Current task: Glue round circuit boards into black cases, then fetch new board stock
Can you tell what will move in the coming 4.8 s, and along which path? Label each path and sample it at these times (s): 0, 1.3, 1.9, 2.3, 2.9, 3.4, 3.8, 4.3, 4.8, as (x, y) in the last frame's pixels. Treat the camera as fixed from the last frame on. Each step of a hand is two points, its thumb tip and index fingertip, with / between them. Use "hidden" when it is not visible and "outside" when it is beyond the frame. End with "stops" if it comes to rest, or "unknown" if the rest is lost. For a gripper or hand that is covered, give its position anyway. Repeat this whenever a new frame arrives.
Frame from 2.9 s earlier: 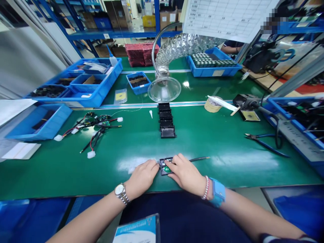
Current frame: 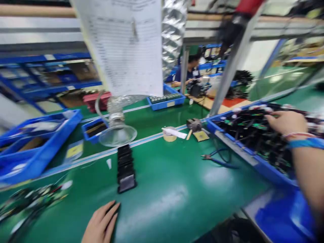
white glue tube: (175, 133) (175, 133) (175, 133) (175, 133) (175, 133) (174, 134) (182, 133) (162, 204) (157, 207)
black plastic case: (127, 183) (130, 232) (132, 230) stops
round green circuit board with wires: hidden (11, 213) (59, 197) (78, 196) (129, 225) stops
left hand: (116, 220)/(119, 207) (6, 202)/(12, 203) (63, 215)/(72, 206) (65, 218)/(81, 204) outside/(120, 240) outside/(121, 237) outside/(121, 239) stops
right hand: (263, 117)/(269, 116) outside (75, 202)/(69, 208) (89, 210)/(87, 212) (146, 220)/(147, 219) (180, 133)/(175, 138) (192, 134)/(181, 135) (162, 201)/(154, 199) (158, 205)/(150, 202)

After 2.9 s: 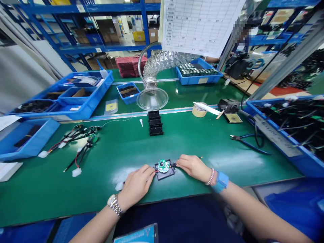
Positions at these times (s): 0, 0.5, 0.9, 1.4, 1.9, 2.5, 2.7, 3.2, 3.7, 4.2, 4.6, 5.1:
white glue tube: (207, 108) (207, 108) (220, 108) (195, 159) (191, 160) (190, 162) (188, 164) (187, 167) (177, 165) (168, 167) (193, 127) (206, 108)
right hand: (178, 167)/(176, 167) (218, 107)/(210, 111) (237, 108)/(222, 108) (200, 154)/(190, 153) (196, 157)/(187, 154) (195, 160)/(186, 156) (194, 161)/(185, 158) (193, 165)/(184, 161) (183, 163)/(173, 161) (171, 170)/(162, 167) (202, 117)/(199, 122) (202, 114)/(200, 116)

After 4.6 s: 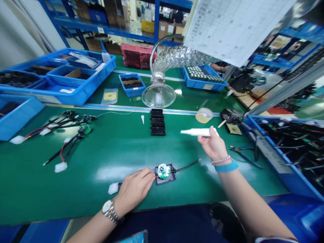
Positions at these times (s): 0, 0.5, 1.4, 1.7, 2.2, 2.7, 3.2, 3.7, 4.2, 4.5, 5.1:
white glue tube: (199, 132) (215, 115) stops
round green circuit board with wires: (163, 171) (164, 170) (169, 173) (169, 174) (168, 175) (167, 175) (168, 175) (165, 175) stops
left hand: (153, 178)/(154, 178) (153, 178)/(155, 175) (165, 185)/(165, 179) (162, 190)/(168, 180) (163, 191)/(167, 182) (164, 191)/(168, 182) (163, 191)/(167, 182) (163, 190)/(166, 182) (163, 191)/(168, 181) (162, 193)/(167, 184) (150, 177)/(148, 179)
right hand: (212, 125)/(207, 128) (210, 120)/(207, 122) (186, 175)/(184, 178) (184, 176)/(183, 178) (179, 174)/(178, 177) (178, 175)/(178, 177) (178, 172)/(178, 178) (171, 185)/(168, 176) (172, 185)/(167, 181) (170, 185)/(165, 180) (170, 184)/(165, 180)

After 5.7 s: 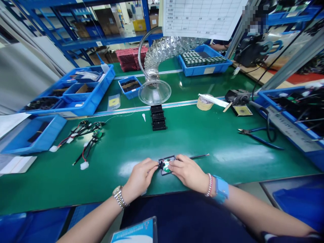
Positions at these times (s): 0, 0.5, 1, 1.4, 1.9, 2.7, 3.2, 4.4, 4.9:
black plastic case: (168, 165) (167, 166) (166, 167) (166, 167) (166, 166) (166, 165) (167, 164) (242, 112) hidden
round green circuit board with wires: (167, 166) (167, 165) (166, 168) (166, 168) (165, 168) (166, 166) (166, 166) (243, 112) hidden
left hand: (156, 166)/(160, 167) (153, 170)/(156, 172) (156, 168)/(157, 171) (153, 170)/(157, 172) (152, 171)/(156, 164) (155, 168)/(157, 160) (156, 167)/(159, 166) unknown
right hand: (172, 173)/(168, 170) (168, 172)/(162, 166) (168, 175)/(163, 164) (168, 175)/(163, 164) (167, 175)/(163, 164) (168, 173)/(164, 163) (169, 173)/(164, 163) (234, 120)/(237, 106) unknown

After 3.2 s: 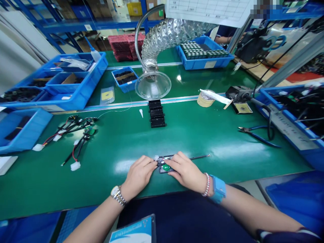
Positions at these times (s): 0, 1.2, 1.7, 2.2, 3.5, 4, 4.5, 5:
black plastic case: (167, 164) (250, 111) hidden hidden hidden hidden hidden hidden
round green circuit board with wires: (166, 165) (251, 110) hidden hidden hidden hidden hidden hidden
black plastic case: (158, 122) (158, 122) (158, 122) (158, 122) (162, 155) (163, 156) stops
round green circuit board with wires: (89, 132) (89, 132) (89, 132) (89, 132) (92, 129) (145, 147) (144, 152) (155, 154)
black plastic case: (156, 113) (156, 113) (156, 113) (156, 113) (159, 141) stops
black plastic case: (155, 104) (155, 104) (155, 104) (155, 104) (157, 130) stops
right hand: (169, 173)/(163, 163) (242, 119)/(245, 104) unknown

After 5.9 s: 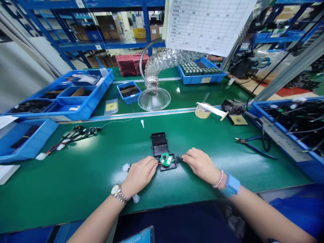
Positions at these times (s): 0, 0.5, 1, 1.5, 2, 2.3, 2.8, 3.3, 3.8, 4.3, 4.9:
white glue tube: (211, 109) (211, 109) (211, 109) (217, 111) (194, 154) (192, 161) (192, 161) (191, 165) (190, 167) (184, 165) (177, 170)
left hand: (156, 166)/(158, 164) (154, 171)/(156, 170) stops
right hand: (185, 160)/(182, 160) (180, 162)/(177, 160) (214, 114)/(210, 120) (235, 111)/(220, 115) (199, 149)/(190, 150) (195, 161)/(187, 156) (195, 161)/(187, 157) (193, 164)/(186, 159) (192, 167)/(185, 162) (185, 164)/(178, 161) (175, 175)/(168, 168)

